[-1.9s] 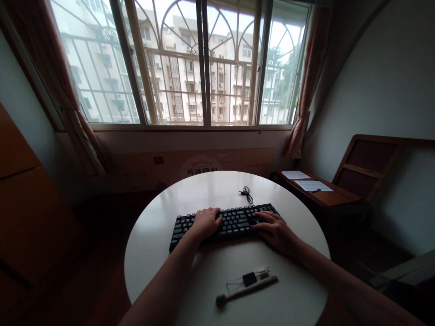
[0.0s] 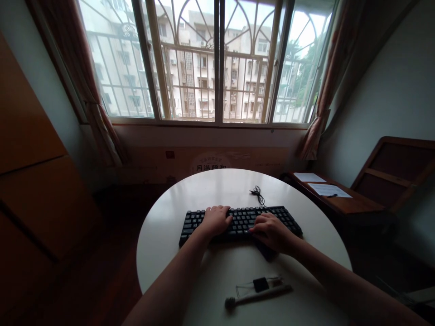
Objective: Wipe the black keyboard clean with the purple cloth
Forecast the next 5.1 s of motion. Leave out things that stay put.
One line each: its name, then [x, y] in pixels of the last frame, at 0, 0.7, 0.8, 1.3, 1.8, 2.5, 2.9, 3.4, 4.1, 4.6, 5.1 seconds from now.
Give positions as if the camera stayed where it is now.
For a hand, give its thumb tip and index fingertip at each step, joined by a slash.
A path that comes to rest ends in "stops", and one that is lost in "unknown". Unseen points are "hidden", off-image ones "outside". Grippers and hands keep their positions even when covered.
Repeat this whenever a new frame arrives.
purple cloth: [264, 249] [257, 247] [259, 247] [260, 250] [259, 251] [253, 251] [248, 250] [251, 252] [250, 252] [249, 251] [245, 251]
left hand: [232, 216]/[230, 209] [232, 216]/[231, 209] [232, 216]/[230, 209] [232, 215]/[230, 208] [232, 215]/[230, 207] [231, 216]/[229, 207] [231, 216]/[229, 208] [231, 216]/[230, 208] [231, 217]/[230, 208] [208, 196]/[211, 194] [195, 209]/[194, 213]
right hand: [252, 233]/[251, 235] [246, 230]/[243, 231] [249, 231]/[245, 231] [248, 233]/[246, 234] [247, 233]/[245, 233] [243, 236]/[242, 233] [237, 234]/[238, 235] [243, 237]/[240, 233] [241, 234]/[239, 234] [240, 237]/[236, 233] [236, 236]/[234, 236]

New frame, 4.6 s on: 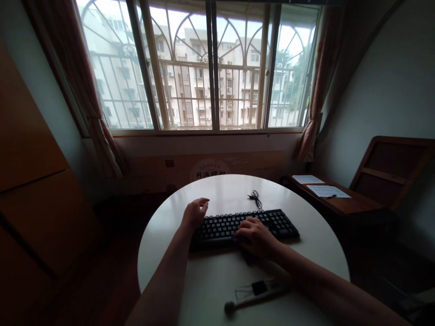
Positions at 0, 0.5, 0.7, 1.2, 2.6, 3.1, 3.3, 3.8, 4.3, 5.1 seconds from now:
black keyboard: [238, 227] [237, 229] [235, 230] [236, 230] [259, 225] stops
purple cloth: [248, 255] [244, 255] [243, 256] [214, 254] [233, 254] [226, 254] [230, 255] [224, 255] [224, 257] [219, 257]
left hand: [206, 203]/[210, 201] [195, 217]/[194, 221] [195, 221]/[192, 225] [195, 221]/[191, 225] [210, 212]/[208, 218] stops
right hand: [239, 242]/[235, 239] [234, 241]/[232, 242] [232, 242]/[231, 243] [206, 247]/[205, 249] [226, 240]/[222, 241] [219, 240]/[218, 241] [224, 240]/[222, 240] [216, 240]/[216, 241] [217, 241]/[215, 241] [211, 243]/[209, 244]

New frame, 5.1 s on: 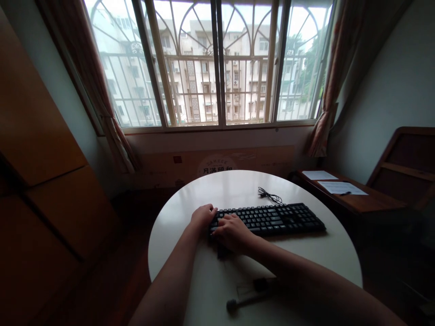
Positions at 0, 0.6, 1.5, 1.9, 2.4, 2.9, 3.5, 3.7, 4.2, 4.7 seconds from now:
black keyboard: [266, 220] [266, 220] [253, 220] [252, 217] [252, 217] [252, 218] [252, 218] [253, 219] [254, 223] [255, 228]
purple cloth: [224, 250] [227, 252] [252, 249] stops
left hand: [216, 209]/[214, 214] [217, 209]/[215, 213] [212, 203]/[212, 205] [234, 212]/[232, 205] [233, 212]/[229, 205] [233, 212]/[230, 205] [232, 213]/[228, 205] [233, 214]/[229, 207] [234, 218]/[230, 210] [235, 224]/[231, 214]
right hand: [216, 237]/[214, 238] [220, 239]/[217, 239] [247, 222]/[244, 222] [269, 196]/[266, 195] [271, 199]/[269, 193] [269, 198]/[269, 192] [269, 198]/[268, 193] [270, 200]/[269, 194] [274, 204]/[273, 197] [277, 207]/[275, 201]

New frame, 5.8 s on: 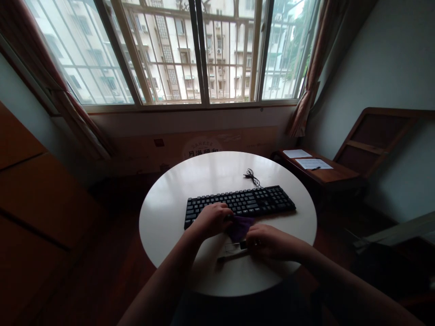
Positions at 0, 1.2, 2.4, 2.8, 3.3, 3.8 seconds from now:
purple cloth: [239, 227] [240, 231] [241, 248] [243, 247] [237, 272] [245, 240]
cleaning brush and wire keycap puller: [243, 248] [254, 252] [260, 231] [259, 229] [249, 236] [264, 235]
left hand: [230, 223]/[233, 218] [235, 236]/[238, 233] [234, 220]/[235, 223] [236, 241]/[235, 235] [231, 281]/[228, 266] [247, 242]/[242, 235]
right hand: [256, 250]/[251, 250] [263, 249]/[260, 256] [269, 235]/[264, 237] [270, 233]/[265, 234] [260, 240]/[253, 240] [266, 222]/[263, 218]

